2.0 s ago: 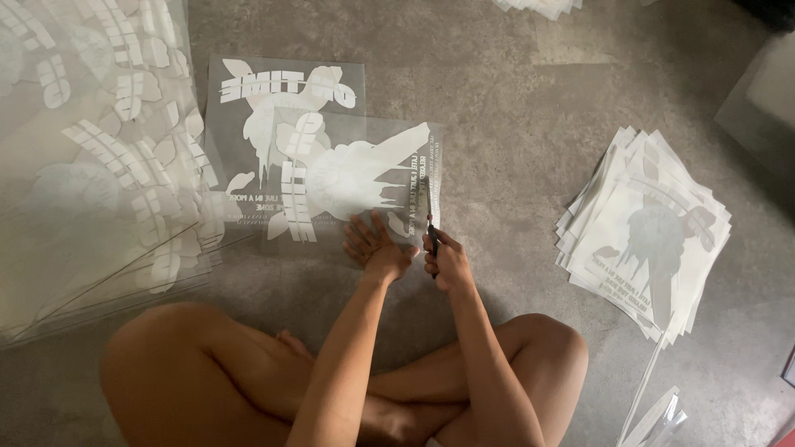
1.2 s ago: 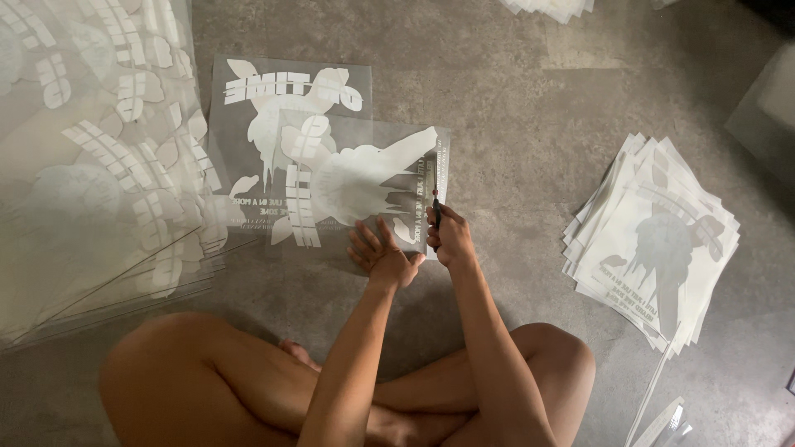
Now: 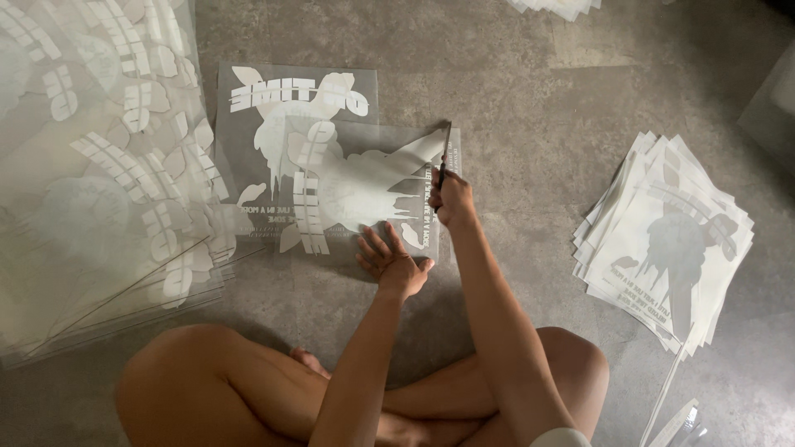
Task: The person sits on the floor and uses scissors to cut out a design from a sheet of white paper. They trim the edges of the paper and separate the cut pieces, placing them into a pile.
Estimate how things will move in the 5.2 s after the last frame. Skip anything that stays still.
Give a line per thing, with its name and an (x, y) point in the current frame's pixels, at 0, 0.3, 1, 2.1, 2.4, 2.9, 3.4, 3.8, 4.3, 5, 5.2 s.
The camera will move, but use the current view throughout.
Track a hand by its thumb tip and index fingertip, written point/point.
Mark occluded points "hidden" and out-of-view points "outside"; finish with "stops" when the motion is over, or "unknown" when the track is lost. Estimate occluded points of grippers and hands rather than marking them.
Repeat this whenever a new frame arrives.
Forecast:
black-handled scissors: (443, 164) (466, 153) (612, 223) outside (602, 279) (581, 258) (580, 256) (597, 261) (644, 283) (734, 360) (692, 386)
clear sheet with one white design: (366, 192) (364, 193) (377, 183) (531, 224) (525, 213) (521, 200) (530, 203) (544, 200) (747, 211) (664, 250) (675, 257)
narrow clear offcut strip: (455, 192) (457, 196) (575, 235) outside hidden hidden hidden hidden hidden hidden hidden
left hand: (429, 264)/(386, 227) (428, 264)/(385, 227) (424, 259)/(392, 220) (488, 276)/(512, 272) (447, 265)/(436, 237) (494, 255)/(461, 243) (504, 267)/(463, 236) (510, 257)/(501, 229) (665, 275)/(718, 230) (612, 291)/(603, 244) (592, 277)/(597, 237)
right hand: (435, 172)/(432, 173) (453, 181)/(474, 160) (599, 248)/(624, 229) (640, 439)/outside (577, 294)/(597, 300) (565, 275)/(586, 270) (577, 275)/(586, 271) (576, 277)/(597, 274) (626, 275)/(622, 279) (701, 347)/(715, 360) (673, 396)/(703, 392)

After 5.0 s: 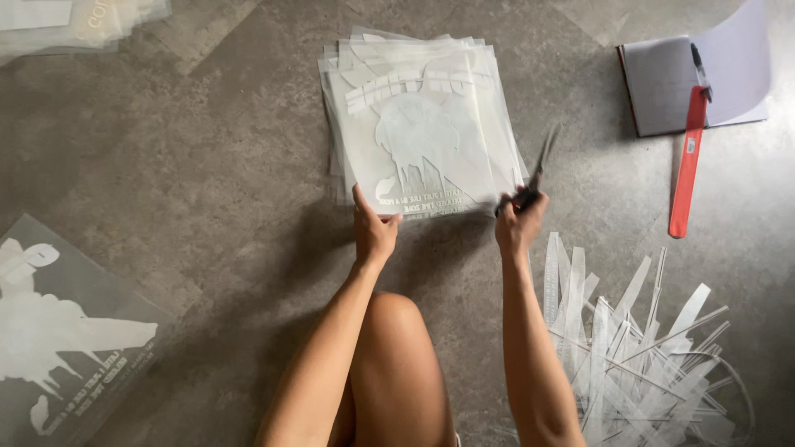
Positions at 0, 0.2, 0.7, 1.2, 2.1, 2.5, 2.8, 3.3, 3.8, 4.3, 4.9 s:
black-handled scissors: (534, 181) (521, 233) (606, 254) (360, 267) (271, 391) (257, 398) (257, 399) (247, 403) (250, 402) (253, 396) (259, 398)
clear sheet with one white design: (43, 335) (43, 335) (43, 335) (63, 330) (128, 339) (114, 353) (106, 360) (103, 352) (104, 351) (106, 351) (110, 347)
left hand: (398, 215)/(355, 184) (374, 217)/(345, 183) (195, 281)/(182, 263) (131, 395)/(112, 382) (214, 365)/(174, 361) (191, 369)/(168, 367) (208, 371)/(164, 367) (214, 365)/(148, 365) (207, 364)/(150, 363) (211, 365)/(151, 362) (220, 371)/(153, 361)
right hand: (505, 192)/(524, 193) (515, 253)/(531, 231) (593, 264)/(606, 263) (355, 276)/(342, 249) (266, 399)/(277, 407) (256, 409)/(264, 409) (255, 413)/(265, 411) (240, 426)/(254, 398) (245, 424)/(257, 398) (251, 419)/(264, 394) (260, 418)/(268, 399)

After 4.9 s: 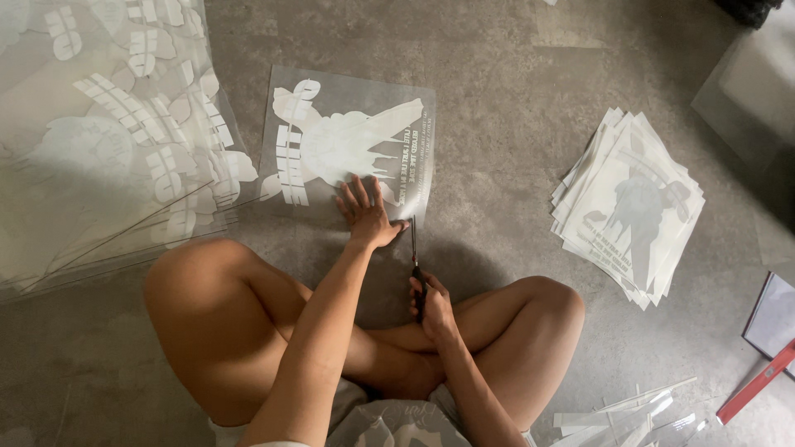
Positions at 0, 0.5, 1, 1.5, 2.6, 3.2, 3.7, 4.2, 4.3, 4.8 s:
black-handled scissors: (415, 266) (413, 264) (413, 267) (412, 258) (410, 254) (407, 251) (407, 251) (408, 243) (408, 240) (411, 222)
left hand: (407, 226)/(372, 180) (396, 209)/(372, 180) (403, 219)/(372, 180) (403, 214)/(373, 179) (406, 215)/(373, 180) stops
right hand: (412, 278)/(412, 272) (410, 277)/(409, 271) (409, 282)/(409, 274) (409, 273)/(409, 260) (405, 266)/(408, 258) (402, 262)/(409, 253) (401, 264)/(408, 255) (402, 256)/(409, 246) (401, 254)/(409, 244) (405, 235)/(412, 227)

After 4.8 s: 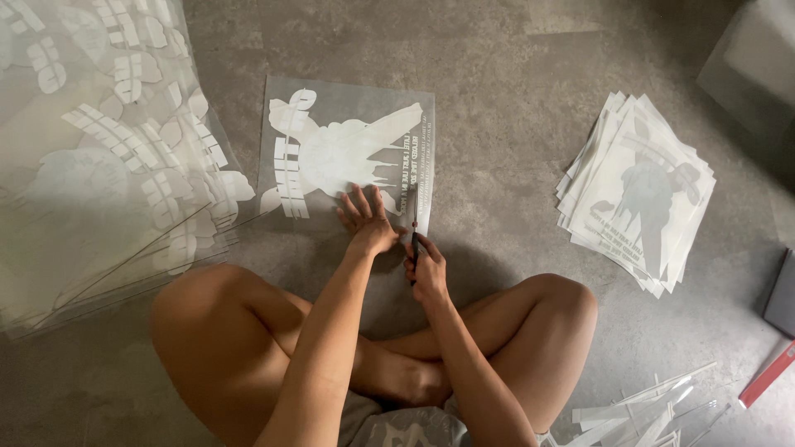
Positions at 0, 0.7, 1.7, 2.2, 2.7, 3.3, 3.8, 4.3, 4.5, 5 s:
black-handled scissors: (415, 231) (417, 212) (422, 167) (421, 155) (418, 140) (451, 138) (538, 203) (699, 424) outside (719, 264)
clear sheet with one white design: (347, 155) (346, 155) (348, 157) (349, 156) (346, 157) (343, 155) (357, 156) (436, 141) (538, 125) (661, 203)
narrow clear offcut strip: hidden hidden hidden hidden (428, 157) (447, 158) (496, 193) (659, 399) (669, 423) (669, 423)
left hand: (408, 230)/(373, 189) (412, 230)/(372, 188) (407, 232)/(374, 190) (407, 232)/(374, 189) (406, 232)/(374, 189) (408, 231)/(372, 190) (382, 235)/(377, 199) (413, 189)/(434, 169) (492, 170)/(522, 148) (662, 226)/(685, 234)
right hand: (410, 245)/(416, 235) (411, 226)/(418, 217) (416, 180)/(423, 173) (413, 166)/(420, 161) (409, 148)/(415, 146) (440, 155)/(456, 140) (533, 219)/(546, 198) (692, 431)/(683, 439) outside (692, 246)/(686, 261)

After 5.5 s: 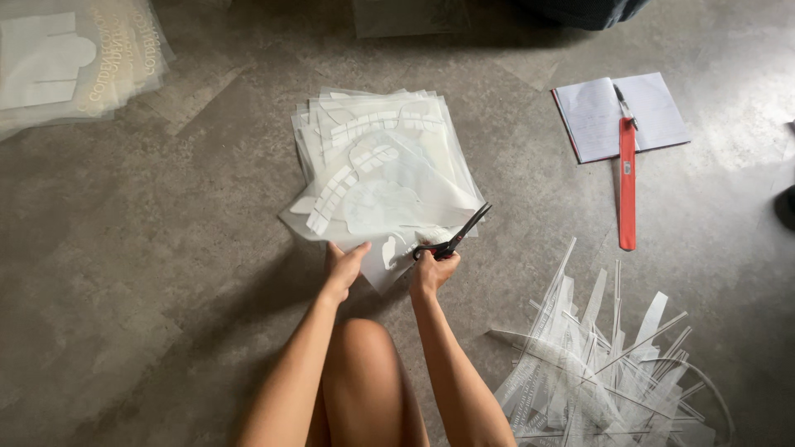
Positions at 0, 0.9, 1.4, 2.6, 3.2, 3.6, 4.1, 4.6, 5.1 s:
black-handled scissors: (453, 241) (476, 225) (493, 243) outside outside outside (113, 351) (225, 290) (277, 362)
clear sheet with one white design: (383, 202) (388, 172) stops
long clear sheet with two white designs: hidden hidden hidden outside outside outside outside (48, 384) (71, 357)
left hand: (369, 239)/(331, 241) (342, 232)/(317, 207) (298, 263)/(293, 246) outside outside outside outside (209, 390)/(211, 383) (243, 315)/(241, 318)
right hand: (426, 250)/(442, 253) (448, 232)/(463, 239) (464, 249)/(473, 254) outside outside outside (109, 386)/(117, 367) (227, 320)/(238, 286) (268, 385)/(276, 378)

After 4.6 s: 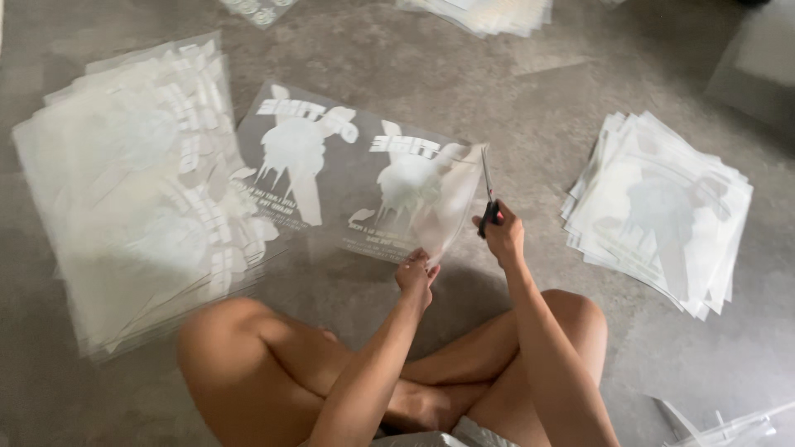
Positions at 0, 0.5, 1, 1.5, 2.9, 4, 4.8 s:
black-handled scissors: (489, 200) (491, 275) (478, 271) (478, 270) (480, 273) (482, 275) (483, 247)
left hand: (425, 255)/(422, 252) (464, 226)/(454, 227) (475, 232)/(467, 235) (471, 239)/(464, 241) (470, 237)/(418, 217) (474, 247)/(418, 221) (475, 247)/(419, 219)
right hand: (477, 220)/(495, 204) (479, 284)/(479, 285) (472, 276)/(472, 276) (472, 275)/(473, 276) (471, 283)/(472, 278) (474, 285)/(479, 279) (477, 260)/(483, 256)

